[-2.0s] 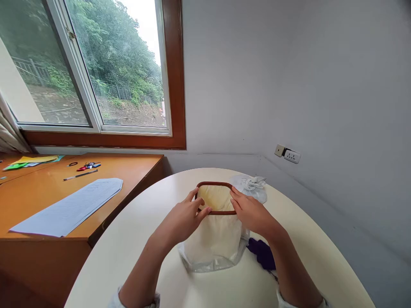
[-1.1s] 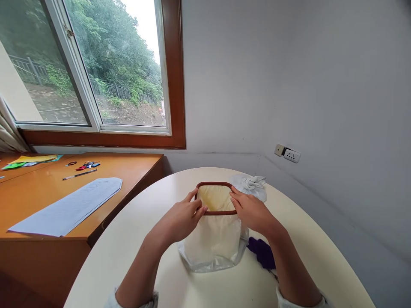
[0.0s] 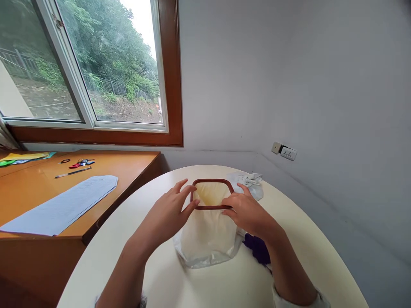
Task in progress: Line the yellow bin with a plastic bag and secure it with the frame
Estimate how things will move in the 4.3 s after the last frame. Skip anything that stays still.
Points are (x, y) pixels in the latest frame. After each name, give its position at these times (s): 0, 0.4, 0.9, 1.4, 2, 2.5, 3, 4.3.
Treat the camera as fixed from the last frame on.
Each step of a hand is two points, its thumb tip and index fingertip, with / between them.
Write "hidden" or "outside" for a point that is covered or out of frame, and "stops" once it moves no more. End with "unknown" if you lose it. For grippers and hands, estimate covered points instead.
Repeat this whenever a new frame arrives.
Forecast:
yellow plastic bin: (211, 219) (252, 181) (282, 221) (286, 225) (300, 230) stops
brown square frame: (213, 193) (265, 167) (287, 189) (294, 197) (299, 201) stops
translucent white plastic bag: (208, 235) (237, 188) (269, 221) (270, 223) (292, 236) stops
dark purple cloth: (257, 248) (257, 248) (257, 248) (257, 248) (252, 246) outside (325, 304) (326, 301)
left hand: (197, 199)/(197, 194) (194, 192)/(193, 184) (197, 200)/(196, 190) (198, 205)/(197, 193) (194, 209)/(196, 192) (188, 213)/(193, 191) (192, 256)/(195, 234) unknown
right hand: (225, 210)/(224, 217) (264, 186)/(259, 189) (288, 199)/(284, 202) (281, 207)/(282, 207) (256, 248)/(252, 243) outside (323, 305)/(310, 287) (217, 277)/(212, 247)

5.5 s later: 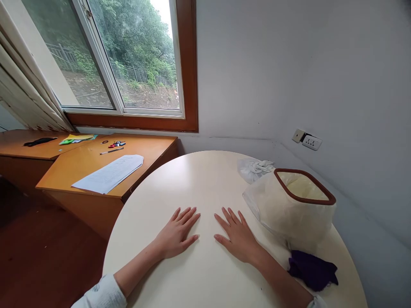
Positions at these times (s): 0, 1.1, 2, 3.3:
yellow plastic bin: (299, 210) (299, 210) (299, 210) (273, 206)
brown square frame: (304, 187) (304, 187) (304, 187) (280, 187)
translucent white plastic bag: (287, 212) (287, 212) (287, 212) (259, 212)

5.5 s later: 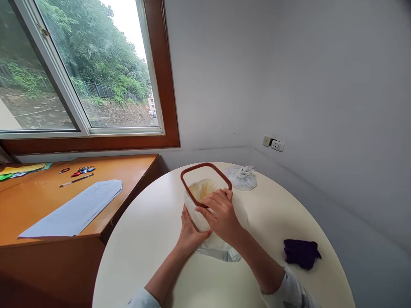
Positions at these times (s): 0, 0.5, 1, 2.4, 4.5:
brown square frame: (206, 184) (268, 192) (268, 206) (276, 212) (276, 212)
translucent white plastic bag: hidden hidden (221, 225) (220, 229) (216, 209)
right hand: (200, 204)/(201, 207) (257, 196)/(258, 199) (260, 212)/(262, 219) (243, 213)/(237, 210) (245, 192)/(241, 187)

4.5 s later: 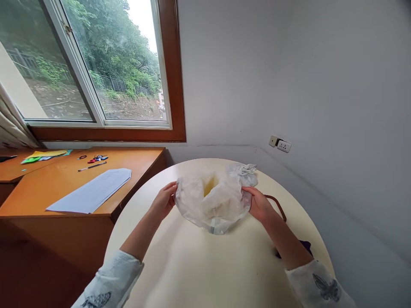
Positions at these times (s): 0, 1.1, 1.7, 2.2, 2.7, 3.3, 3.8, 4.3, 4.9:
translucent white plastic bag: (213, 200) (210, 181) (212, 205) (209, 217) (217, 224) (183, 198) (163, 204) (149, 208) (153, 203)
left hand: (182, 185)/(182, 183) (178, 164)/(182, 158) (156, 199)/(153, 202) (179, 217)/(175, 230) (217, 241)/(222, 236) (169, 201)/(166, 204) unknown
right hand: (241, 187)/(238, 182) (243, 168)/(238, 159) (267, 195)/(271, 200) (251, 226)/(244, 231) (214, 254)/(206, 252) (220, 230)/(213, 220) (219, 239)/(211, 227) stops

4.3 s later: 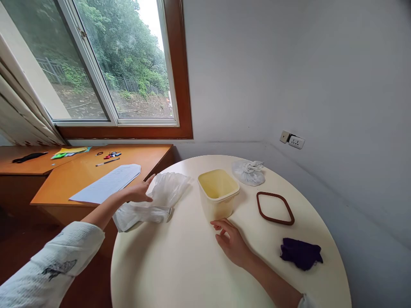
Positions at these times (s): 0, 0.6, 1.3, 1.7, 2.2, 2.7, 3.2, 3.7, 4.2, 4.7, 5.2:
yellow plastic bin: (218, 194) (218, 194) (218, 194) (210, 185) (206, 178) stops
knotted white plastic bag: (249, 173) (249, 173) (249, 173) (249, 173) (248, 169) (247, 169) (247, 170) (253, 159) (236, 221) (216, 237) (219, 235)
left hand: (155, 192)/(154, 173) (176, 194)/(171, 187) (207, 210)/(205, 205) (201, 203)/(198, 194) (201, 208)/(203, 208) (207, 216)/(211, 202) (210, 220)/(213, 201) (210, 219)/(213, 201) (201, 208)/(204, 210) (209, 213)/(210, 214) (211, 212)/(211, 217)
right hand: (220, 236)/(210, 224) (221, 235)/(212, 222) (234, 218)/(236, 199) (225, 217)/(225, 196) (240, 178)/(238, 170) (244, 170)/(246, 168) (250, 170)/(251, 168) (263, 149)/(263, 146) (242, 190)/(238, 190) (217, 213)/(215, 209) (225, 209)/(221, 209)

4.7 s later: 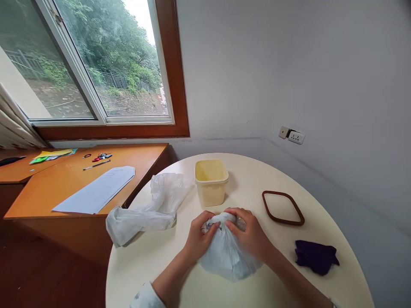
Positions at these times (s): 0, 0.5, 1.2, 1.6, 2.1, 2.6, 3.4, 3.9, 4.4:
knotted white plastic bag: (228, 248) (233, 244) (235, 246) (234, 254) (232, 253) (234, 260) (242, 245) (241, 251) (255, 278)
left hand: (220, 222)/(220, 223) (221, 221)/(222, 226) (220, 219)/(220, 225) (222, 220)/(220, 226) (216, 217)/(219, 218) (218, 217)/(220, 220) (192, 204)/(193, 200) (211, 219)/(214, 216) (239, 179)/(231, 182)
right hand: (228, 222)/(225, 216) (237, 216)/(232, 216) (236, 220)/(234, 218) (235, 225)/(239, 232) (235, 217)/(239, 227) (242, 225)/(244, 242) (254, 204)/(254, 214) (255, 206)/(247, 213) (257, 210)/(265, 176)

